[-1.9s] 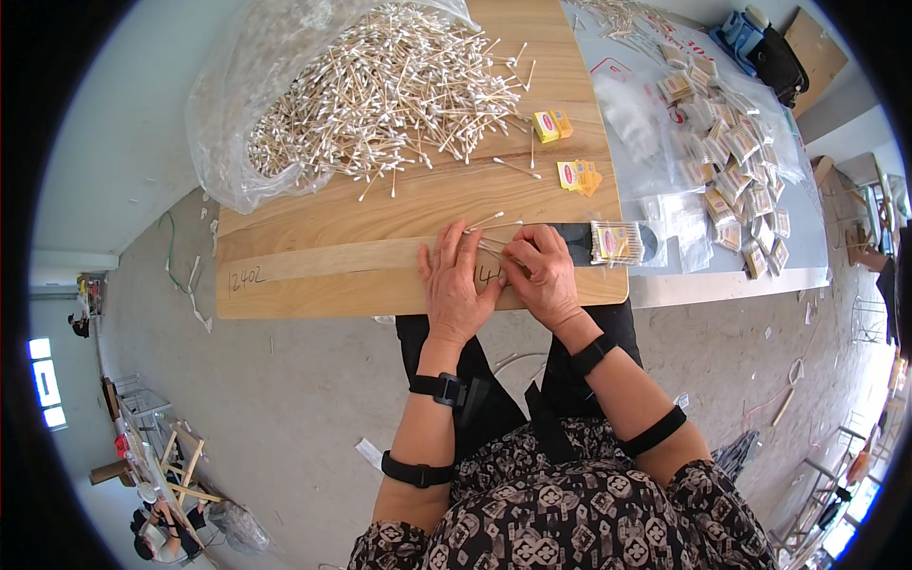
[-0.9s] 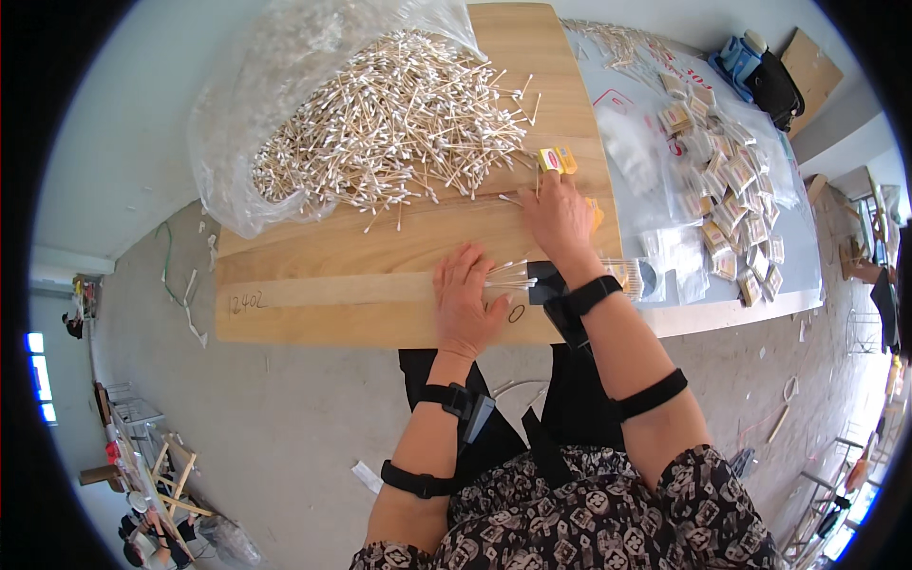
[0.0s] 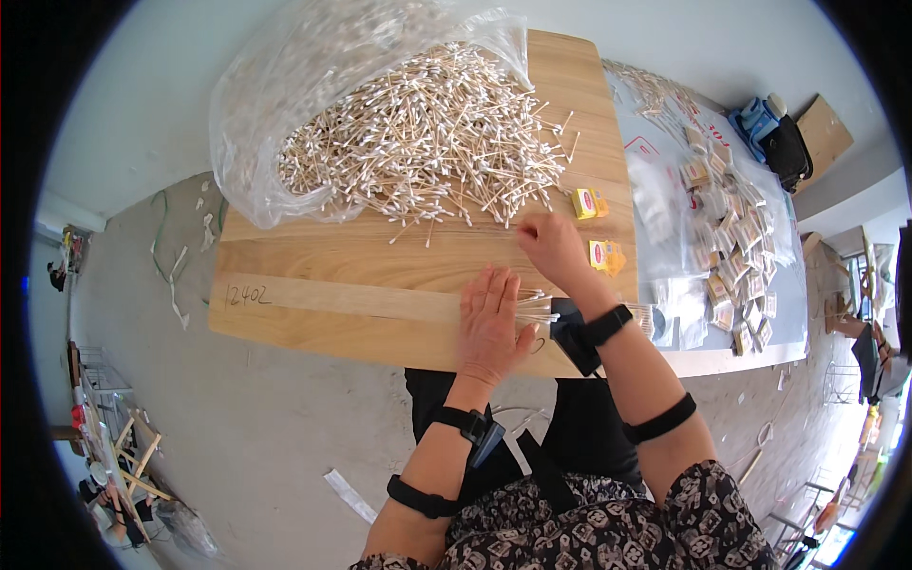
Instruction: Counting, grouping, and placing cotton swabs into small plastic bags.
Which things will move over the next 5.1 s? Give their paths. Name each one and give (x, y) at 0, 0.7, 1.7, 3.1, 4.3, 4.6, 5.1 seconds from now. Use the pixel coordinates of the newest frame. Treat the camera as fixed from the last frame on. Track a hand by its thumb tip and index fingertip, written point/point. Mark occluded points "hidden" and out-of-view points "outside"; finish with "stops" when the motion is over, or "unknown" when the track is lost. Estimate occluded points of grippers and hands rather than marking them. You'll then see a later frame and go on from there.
left hand: (527, 325)/(513, 278) (527, 323)/(516, 284) (526, 323)/(516, 275) (543, 322)/(521, 277) (499, 281)/(493, 256) (541, 353)/(527, 300) (536, 344)/(527, 285)
right hand: (515, 242)/(521, 240) (530, 249)/(539, 255) (538, 257)/(539, 256) (538, 233)/(545, 231) (556, 287)/(549, 268) (577, 289)/(561, 272) (573, 297)/(558, 283)

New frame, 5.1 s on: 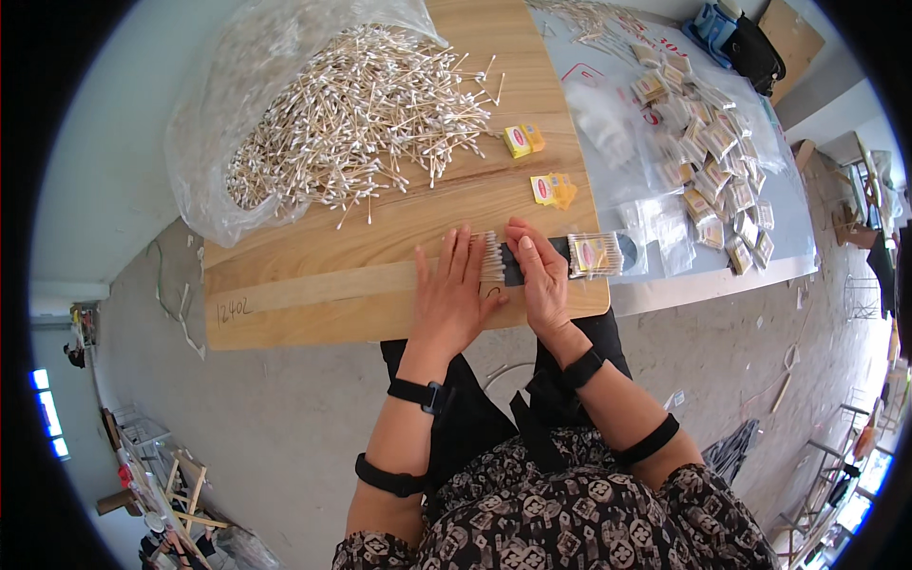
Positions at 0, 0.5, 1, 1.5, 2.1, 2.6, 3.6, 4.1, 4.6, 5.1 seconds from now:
bunch of cotton swabs: (482, 258) (480, 257) (477, 251) (473, 258) (484, 257) (486, 262) (481, 270) (484, 265) (530, 259) (560, 255)
left hand: (500, 295)/(476, 237) (497, 294)/(480, 233) (487, 280)/(477, 225) (475, 266)/(445, 222) (494, 275)/(462, 228) (491, 276)/(461, 235) unknown
right hand: (523, 238)/(509, 228) (500, 275)/(501, 273) (499, 280)/(502, 277) (504, 258)/(507, 240) (521, 229)/(508, 209) (518, 234)/(507, 216) (500, 288)/(486, 250) (489, 317)/(495, 244) (577, 286)/(597, 231) (588, 269)/(611, 224)

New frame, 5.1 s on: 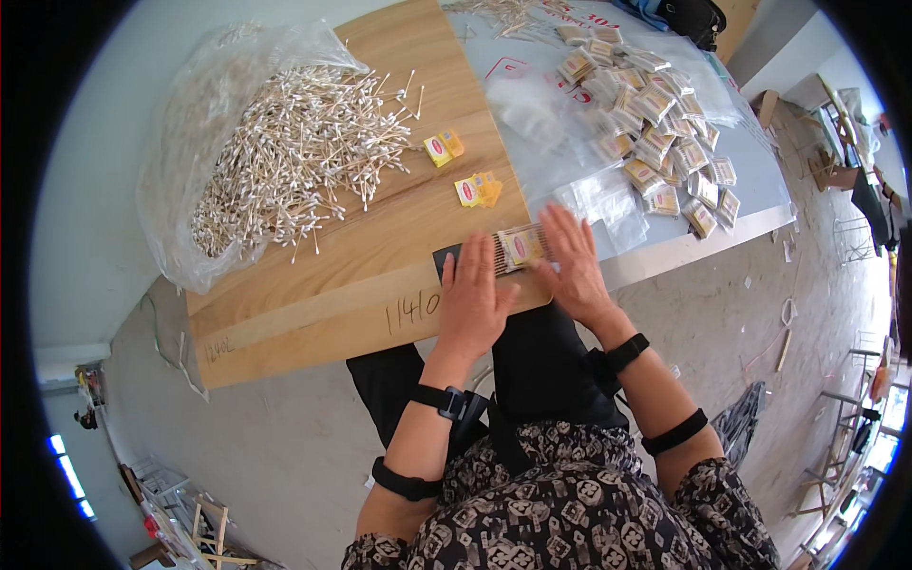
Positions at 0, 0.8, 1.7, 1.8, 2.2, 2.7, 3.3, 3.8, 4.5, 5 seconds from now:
bunch of cotton swabs: (500, 252) (525, 246) hidden hidden hidden hidden hidden hidden hidden hidden
bunch of cotton swabs: hidden hidden (341, 188) (340, 188) (391, 258) (400, 248) (399, 270) (401, 273) stops
left hand: (517, 290)/(492, 242) (475, 231)/(478, 203) (360, 288)/(340, 271) (361, 287)/(341, 270) (395, 292)/(366, 260) (417, 270)/(390, 227) (393, 295)/(383, 284) (397, 291)/(383, 269) (375, 279)/(353, 256) (386, 285)/(373, 264)
right hand: (531, 262)/(547, 213) (549, 216)/(536, 222) (339, 207)/(353, 196) (339, 205)/(353, 195) (406, 257)/(411, 253) (440, 247)/(440, 240) (427, 269)/(421, 258) (431, 270)/(424, 261) (440, 271)/(424, 240) (418, 256)/(415, 235)

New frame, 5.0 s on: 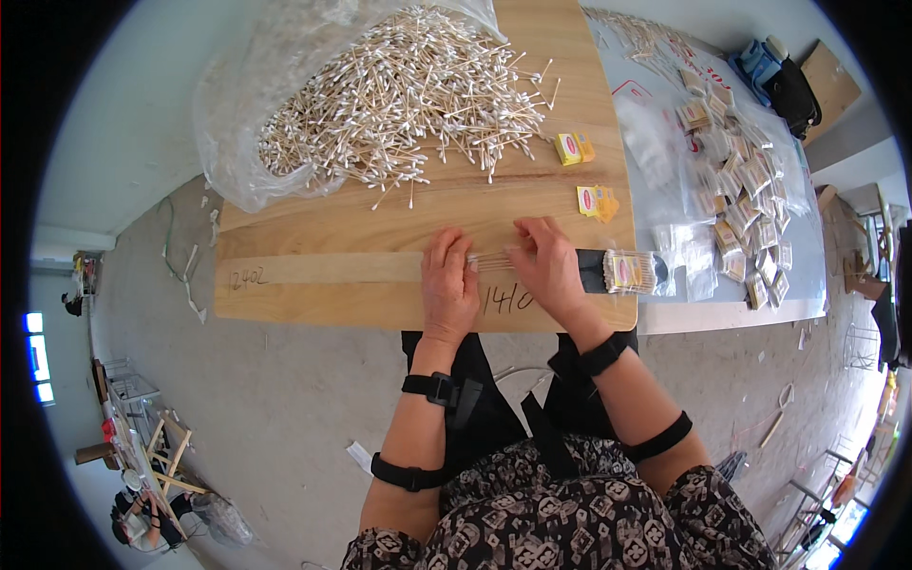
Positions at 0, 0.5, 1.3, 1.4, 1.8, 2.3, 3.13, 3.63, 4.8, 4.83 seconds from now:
left hand: (472, 264)/(468, 238) (481, 269)/(472, 241) (501, 271)/(490, 235) (500, 271)/(489, 234) (500, 269)/(489, 232) (499, 268)/(488, 232) (498, 268)/(486, 234) (497, 266)/(476, 227) (509, 267)/(495, 224) (510, 267)/(498, 224)
right hand: (518, 246)/(521, 224) (520, 201)/(525, 201) (500, 166)/(507, 165) (512, 175)/(520, 175) (522, 218)/(527, 211) (509, 184)/(505, 180) (509, 201)/(507, 197) (509, 206)/(512, 207) (500, 210)/(501, 210) (499, 205)/(500, 204)

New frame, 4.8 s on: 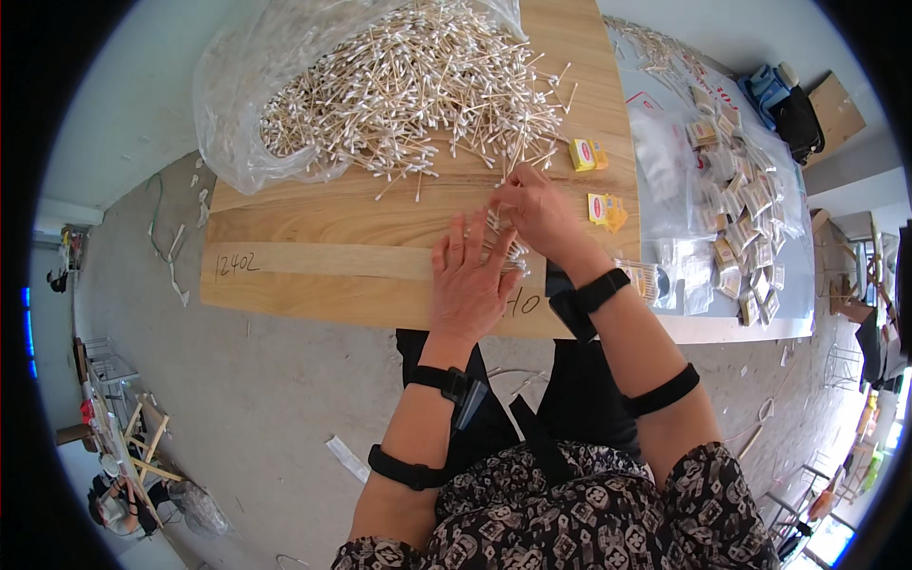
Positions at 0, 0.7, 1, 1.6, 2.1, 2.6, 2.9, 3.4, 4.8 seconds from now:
left hand: (511, 270)/(502, 225) (513, 275)/(498, 236) (507, 290)/(492, 244) (506, 291)/(484, 238) (519, 290)/(494, 240) (493, 255)/(457, 213) (458, 235)/(459, 206) (530, 317)/(519, 256) (473, 238)/(471, 208)
right hand: (505, 205)/(505, 205) (499, 200)/(500, 200) (520, 223)/(521, 221) (498, 235)/(500, 227) (511, 222)/(514, 220) (552, 247)/(547, 225) (549, 240)/(541, 216) (580, 243)/(564, 219) (557, 224)/(547, 206)

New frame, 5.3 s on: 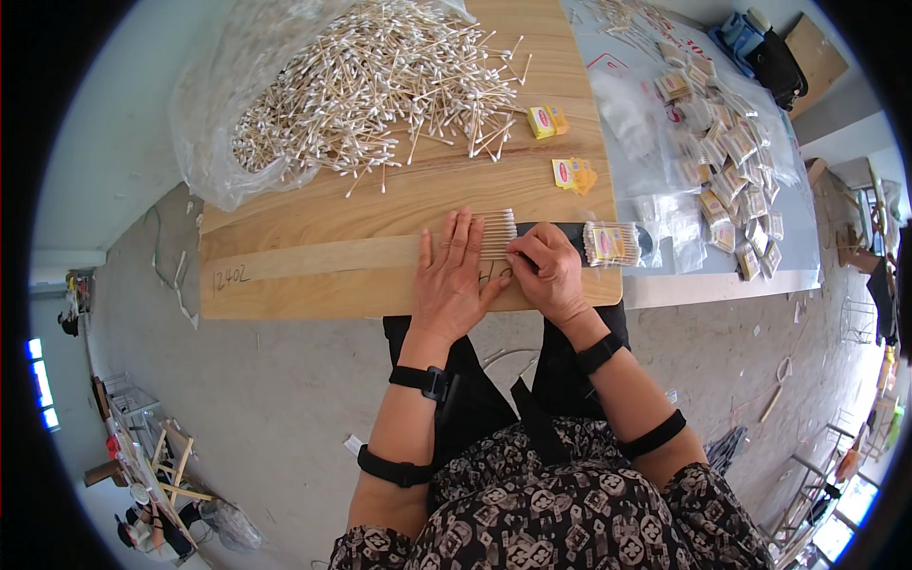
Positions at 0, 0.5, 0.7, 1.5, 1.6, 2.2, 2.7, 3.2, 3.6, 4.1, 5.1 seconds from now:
bunch of cotton swabs: (489, 237) (488, 237) (488, 237) (489, 237) (488, 237) (489, 237) (489, 238) (490, 243) (494, 244) (495, 249) (498, 255)
right hand: (515, 256)/(516, 251) (515, 257)/(515, 249) (516, 255)/(513, 242) (511, 255)/(511, 235) (511, 255)/(510, 236) (511, 251)/(511, 229) (508, 254)/(510, 229) (510, 256)/(512, 231) (518, 221)/(517, 197) (516, 264)/(502, 231) (503, 302)/(508, 235)

